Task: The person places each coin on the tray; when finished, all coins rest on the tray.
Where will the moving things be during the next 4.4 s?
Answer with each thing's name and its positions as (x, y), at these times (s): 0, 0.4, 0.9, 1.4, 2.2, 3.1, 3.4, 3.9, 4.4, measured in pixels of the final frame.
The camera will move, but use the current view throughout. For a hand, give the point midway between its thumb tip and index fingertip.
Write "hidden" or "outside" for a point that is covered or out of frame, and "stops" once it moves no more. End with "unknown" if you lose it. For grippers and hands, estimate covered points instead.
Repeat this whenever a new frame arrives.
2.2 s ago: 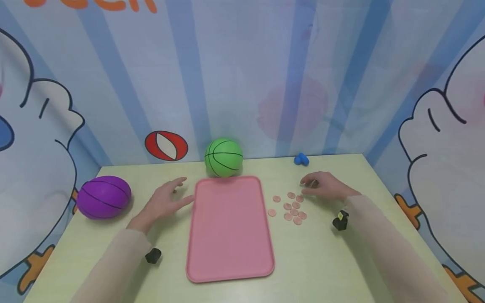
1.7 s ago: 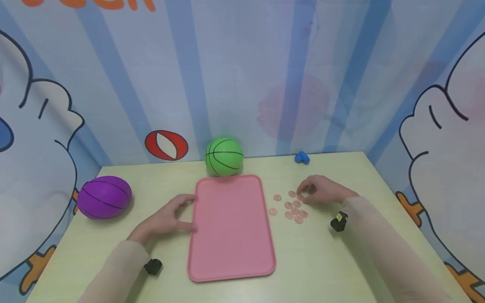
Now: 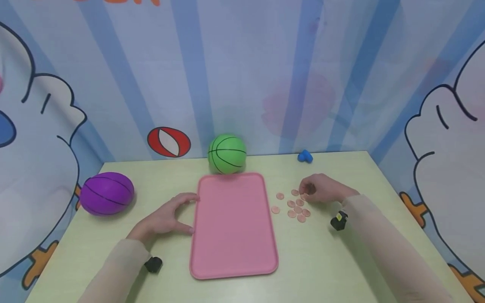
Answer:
copper coin: (303, 196) (303, 196) (303, 196) (303, 196) (292, 191) (259, 193) (249, 194) (234, 198) (219, 205)
right hand: (298, 193) (297, 193) (296, 193) (297, 193) (286, 188) (255, 191) (246, 191) (233, 196) (220, 203)

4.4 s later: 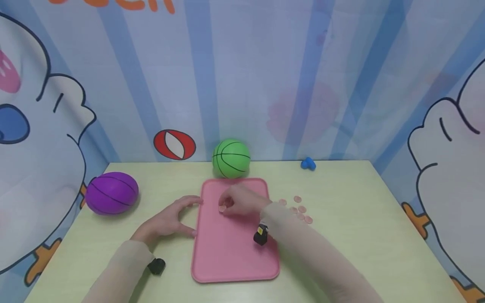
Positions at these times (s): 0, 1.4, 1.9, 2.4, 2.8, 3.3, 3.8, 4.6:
right hand: (222, 206) (222, 203) (235, 200) (258, 196) (280, 195) (291, 195) stops

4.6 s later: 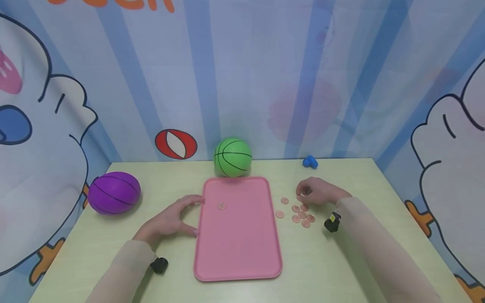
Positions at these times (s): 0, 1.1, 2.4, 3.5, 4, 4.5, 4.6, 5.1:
copper coin: (299, 197) (300, 197) (300, 197) (285, 196) (264, 195) (245, 199) (242, 201) (236, 203)
right hand: (293, 194) (294, 195) (294, 194) (280, 195) (261, 193) (243, 198) (240, 199) (236, 201)

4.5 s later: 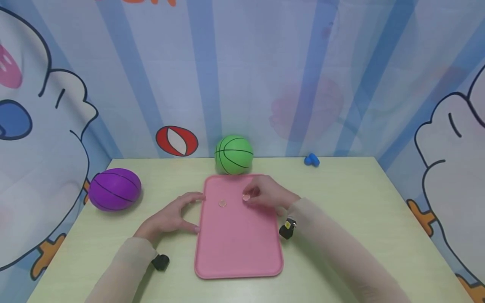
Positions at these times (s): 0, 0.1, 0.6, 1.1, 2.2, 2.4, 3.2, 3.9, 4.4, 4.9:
copper coin: (246, 197) (243, 199) (236, 201) stops
right hand: (244, 196) (241, 197) (236, 199) (235, 199) (236, 199) (237, 198) (271, 189) (281, 197) stops

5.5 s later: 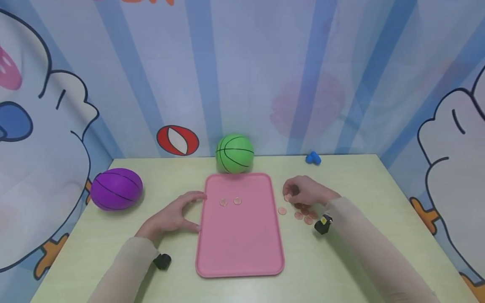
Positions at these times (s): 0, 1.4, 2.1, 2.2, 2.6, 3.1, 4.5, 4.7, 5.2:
copper coin: (288, 197) (288, 197) (284, 195) (281, 193) (267, 194) (254, 197) stops
right hand: (283, 196) (283, 194) (278, 192) (276, 191) (263, 192) (251, 194) (251, 196) (251, 195) (265, 190)

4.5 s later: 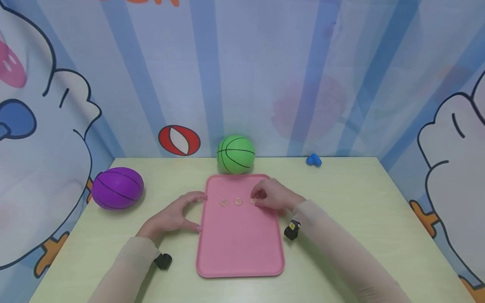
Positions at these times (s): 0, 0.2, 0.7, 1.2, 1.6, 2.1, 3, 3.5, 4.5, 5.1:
right hand: (252, 197) (251, 196) (266, 190) (279, 194) (279, 204) (281, 208) stops

